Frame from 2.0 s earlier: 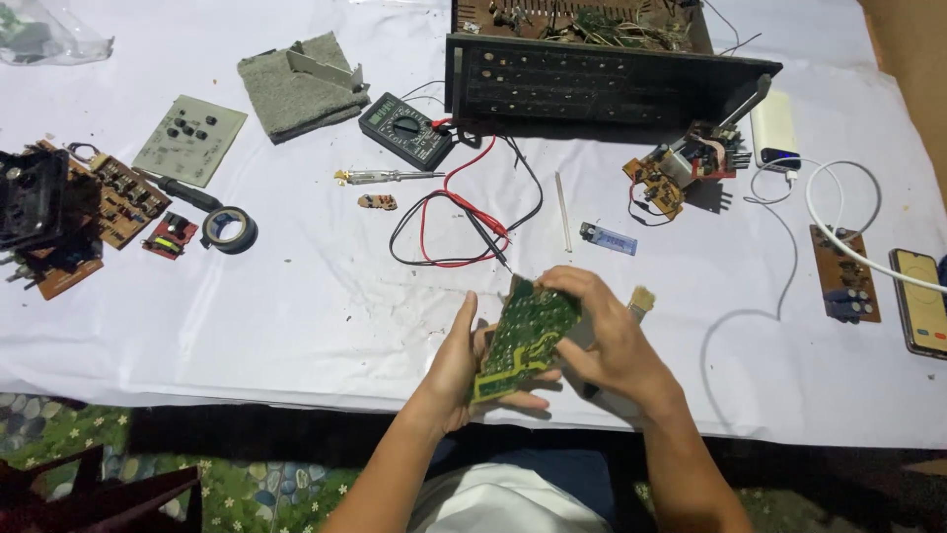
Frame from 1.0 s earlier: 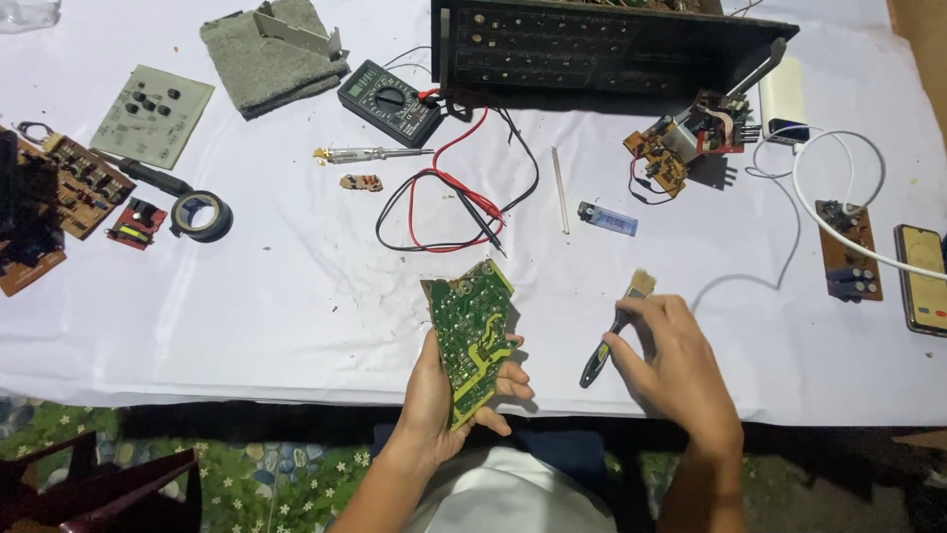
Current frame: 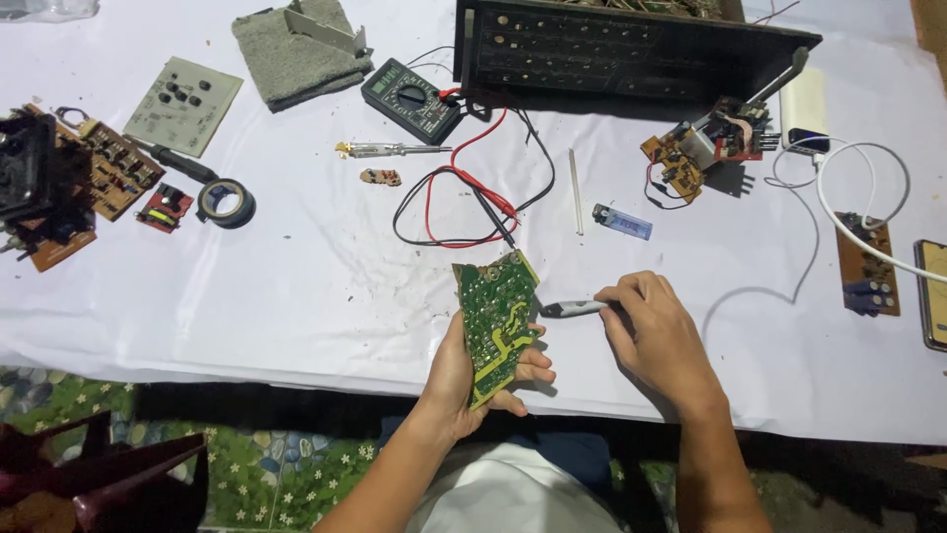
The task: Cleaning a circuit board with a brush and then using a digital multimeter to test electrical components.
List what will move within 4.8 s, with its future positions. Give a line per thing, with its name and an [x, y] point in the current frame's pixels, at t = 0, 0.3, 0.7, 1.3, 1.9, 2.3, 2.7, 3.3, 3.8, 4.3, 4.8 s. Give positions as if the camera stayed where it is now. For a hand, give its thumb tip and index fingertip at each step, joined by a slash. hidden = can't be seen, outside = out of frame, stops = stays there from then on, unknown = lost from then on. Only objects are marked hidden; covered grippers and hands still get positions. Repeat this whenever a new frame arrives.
green circuit board: [496, 323] [496, 319] [498, 318] [502, 317] [508, 313] [524, 297] [555, 286] [567, 282] stops
paintbrush with dark handle: [599, 306] [620, 272] [626, 256] [650, 262] [623, 320] [646, 310] [664, 318] [676, 292] [654, 282] [644, 301] [646, 329]
left hand: [473, 302]/[543, 331] [471, 298]/[544, 327] [473, 299]/[545, 328] [478, 298]/[549, 327] [478, 289]/[550, 325] [493, 269]/[562, 314] [531, 254]/[588, 305] [546, 249]/[602, 307] [546, 246]/[601, 300] [551, 244]/[602, 303] [549, 243]/[596, 287]
right hand: [605, 311]/[599, 298] [628, 293]/[626, 261] [599, 293]/[614, 270] [641, 272]/[643, 241] [614, 308]/[613, 321] [642, 298]/[632, 309] [662, 303]/[646, 318] [660, 291]/[652, 292] [642, 280]/[636, 289] [629, 294]/[620, 308] [630, 322]/[625, 343]

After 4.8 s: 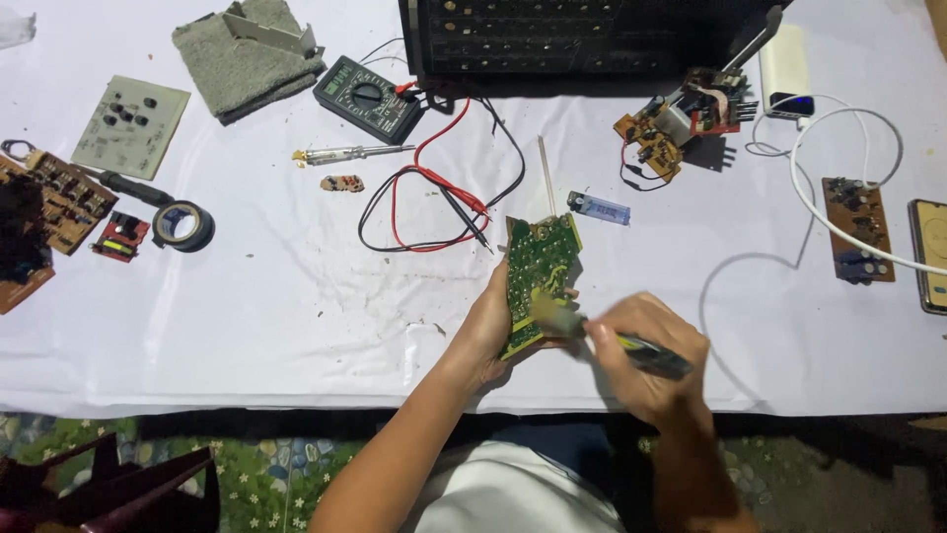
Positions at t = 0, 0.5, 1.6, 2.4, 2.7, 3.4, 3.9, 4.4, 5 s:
green circuit board: [539, 280] [538, 279] [543, 276] [542, 272] [543, 275] [536, 269] [542, 276] [547, 287] [557, 272]
paintbrush with dark handle: [607, 335] [612, 355] [592, 369] [590, 373] [625, 352] [625, 362] [652, 344] [641, 327] [638, 315]
left hand: [514, 244]/[569, 282] [515, 256]/[575, 283] [514, 250]/[576, 275] [511, 250]/[575, 278] [515, 250]/[573, 270] [507, 245]/[576, 272] [513, 248]/[572, 279] [515, 259]/[570, 321] [545, 253]/[548, 316]
right hand: [595, 324]/[593, 346] [600, 339]/[598, 363] [589, 361]/[582, 366] [587, 371]/[578, 370] [629, 347]/[621, 354] [620, 344]/[610, 363] [647, 325]/[637, 348] [645, 313]/[628, 323] [641, 304]/[623, 308]

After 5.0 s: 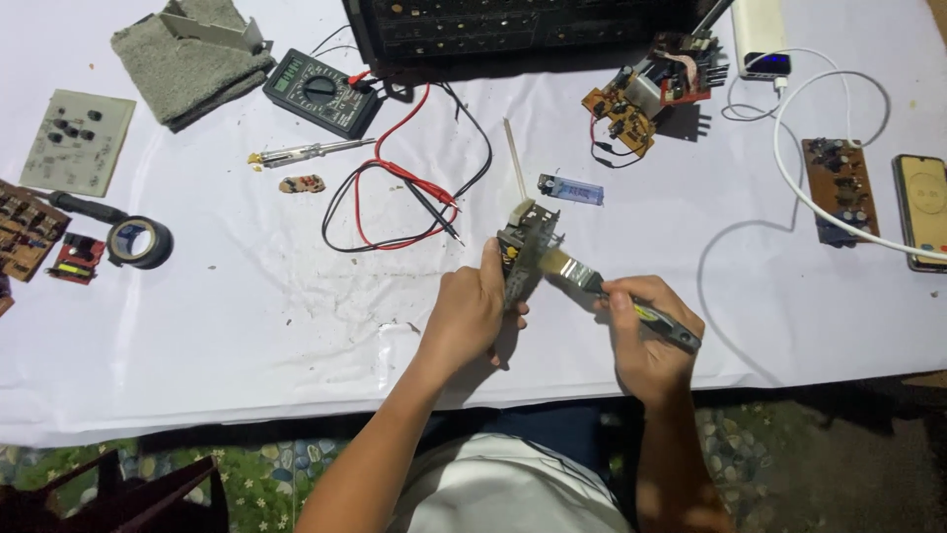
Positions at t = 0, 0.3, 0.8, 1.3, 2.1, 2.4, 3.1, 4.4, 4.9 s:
green circuit board: [528, 262] [522, 259] [541, 294] [548, 297] [556, 293] stops
paintbrush with dark handle: [616, 301] [623, 268] [583, 246] [599, 241] [640, 308] [655, 331] [638, 346] [627, 364] [624, 374]
left hand: [512, 244]/[523, 308] [524, 253]/[536, 308] [531, 262]/[545, 325] [494, 268]/[478, 250] [541, 323]/[516, 284] [550, 334]/[519, 285] [566, 336]/[518, 281] [565, 336]/[519, 280] [565, 347]/[522, 279]
right hand: [617, 290]/[601, 294] [626, 266]/[614, 260] [582, 258]/[564, 243] [586, 256]/[580, 250] [647, 323]/[643, 296] [665, 340]/[650, 328] [634, 351]/[624, 343] [626, 359]/[621, 366] [616, 373]/[615, 375]

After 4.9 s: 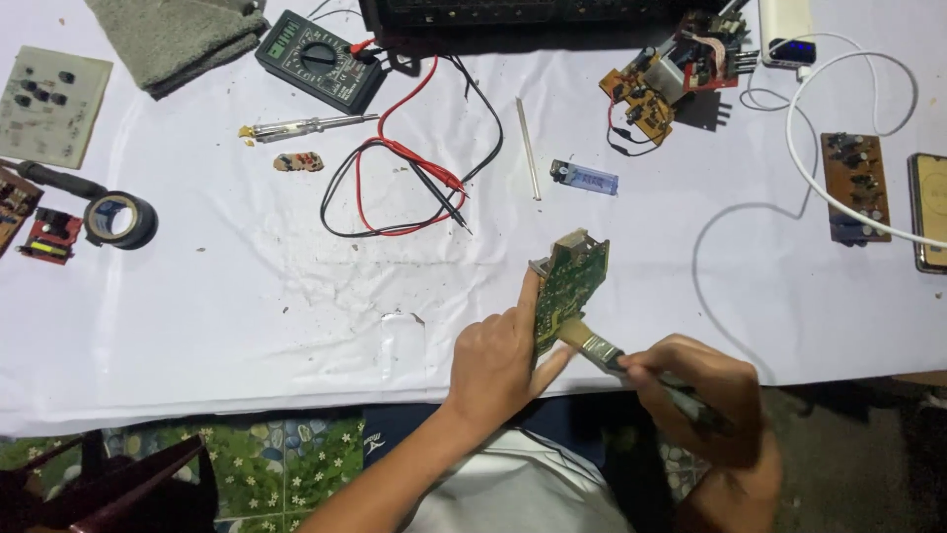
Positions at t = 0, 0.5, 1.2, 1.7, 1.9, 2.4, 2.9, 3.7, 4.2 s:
paintbrush with dark handle: [639, 373] [636, 377] [622, 370] [632, 399] [655, 407] [662, 397] [657, 390] [633, 325] [628, 277]
left hand: [574, 341]/[533, 271] [569, 366]/[535, 280] [556, 412]/[539, 290] [552, 394]/[538, 294] [544, 396]/[542, 291] [540, 397]/[548, 294] [560, 401]/[530, 299] [549, 346]/[528, 289] [590, 364]/[529, 290]
right hand: [632, 372]/[629, 374] [631, 376]/[623, 377] [624, 378]/[619, 379] [621, 406]/[615, 401] [677, 448]/[639, 410] [656, 402]/[651, 391] [653, 395]/[637, 388] [635, 331]/[629, 324] [613, 282]/[602, 275]

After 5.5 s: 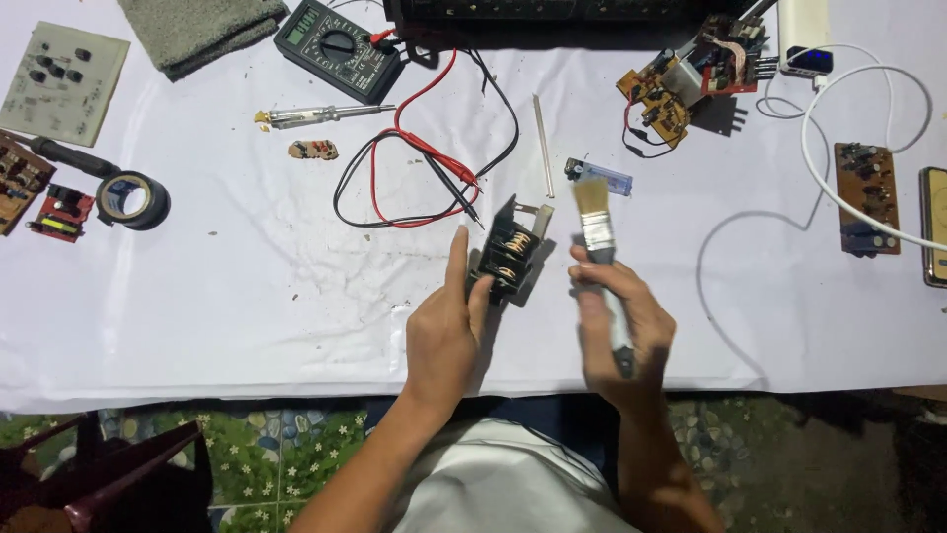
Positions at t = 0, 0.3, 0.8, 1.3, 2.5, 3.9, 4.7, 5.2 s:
green circuit board: [509, 255] [481, 246] [473, 238] [469, 236] [464, 248] [450, 276] stops
paintbrush with dark handle: [607, 277] [548, 270] [566, 274] [569, 282] [468, 322] [572, 265] [547, 258] [547, 258]
left hand: [486, 280]/[462, 230] [447, 256]/[449, 255] [433, 250]/[401, 225] [432, 262]/[428, 230] [416, 281]/[419, 236] [406, 281]/[406, 253] [445, 258]/[413, 234] [427, 258]/[411, 244]
right hand: [583, 291]/[577, 270] [532, 288]/[527, 262] [567, 275]/[540, 269] [577, 275]/[554, 278] [497, 311]/[485, 318] [567, 332]/[587, 262] [467, 297]/[485, 247] [455, 280]/[461, 248]

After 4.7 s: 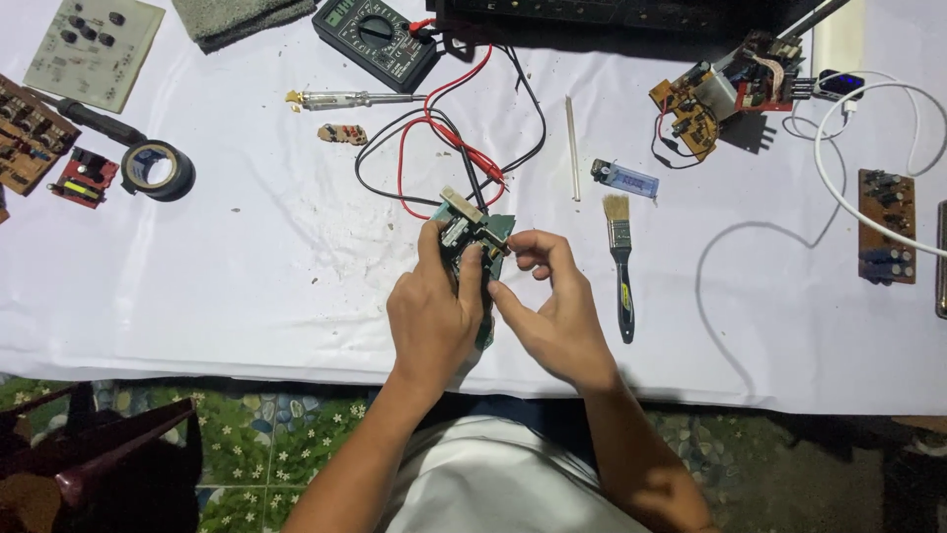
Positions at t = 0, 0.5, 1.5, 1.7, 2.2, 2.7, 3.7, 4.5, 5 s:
green circuit board: [476, 258] [476, 262] [494, 263] [492, 264] [504, 295] [496, 298] stops
red multimeter probe with lead: [478, 157] [478, 157] [478, 157] [478, 157] [478, 157] [474, 159] [498, 119] [475, 120] [455, 118]
left hand: [476, 250]/[443, 223] [458, 249]/[441, 234] [467, 264]/[449, 244] [453, 263]/[444, 239] [457, 321]/[473, 326] [431, 316]/[447, 333] [384, 268]/[387, 263] [378, 282]/[386, 307] [374, 295]/[382, 310]
right hand: [493, 291]/[515, 242] [485, 273]/[493, 241] [533, 285]/[566, 227] [517, 290]/[543, 230] [553, 290]/[547, 245] [475, 187]/[491, 165] [530, 133]/[528, 116] [487, 124]/[473, 103] [461, 121]/[458, 110]

